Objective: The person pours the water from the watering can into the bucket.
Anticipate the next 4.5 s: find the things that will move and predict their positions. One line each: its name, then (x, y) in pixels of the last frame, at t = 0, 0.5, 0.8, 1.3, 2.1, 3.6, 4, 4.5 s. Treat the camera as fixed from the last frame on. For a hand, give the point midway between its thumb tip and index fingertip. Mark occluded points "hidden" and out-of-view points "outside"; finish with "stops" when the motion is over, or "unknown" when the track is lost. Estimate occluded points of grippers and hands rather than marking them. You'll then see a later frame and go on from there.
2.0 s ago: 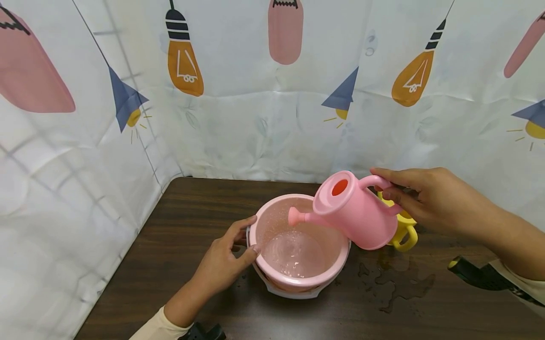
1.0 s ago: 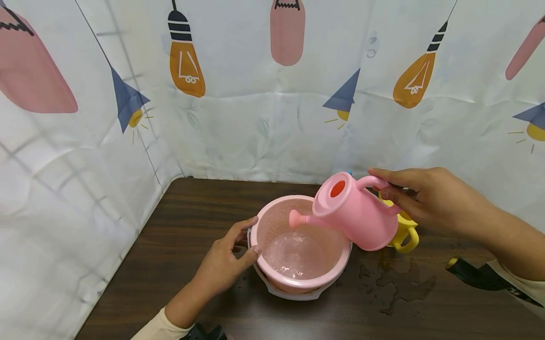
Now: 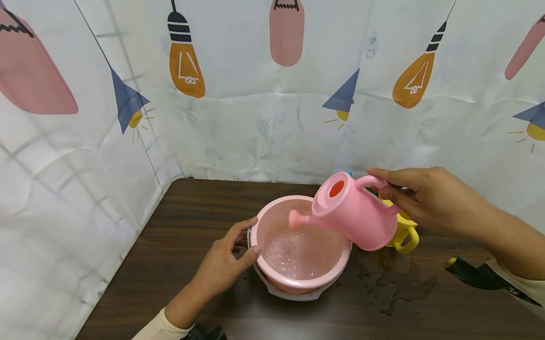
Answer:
pink watering can: (356, 212) (356, 212) (357, 212) (356, 212) (353, 211) (347, 212) stops
right hand: (370, 189) (369, 188) (369, 188) (368, 188) (365, 186) (350, 184) stops

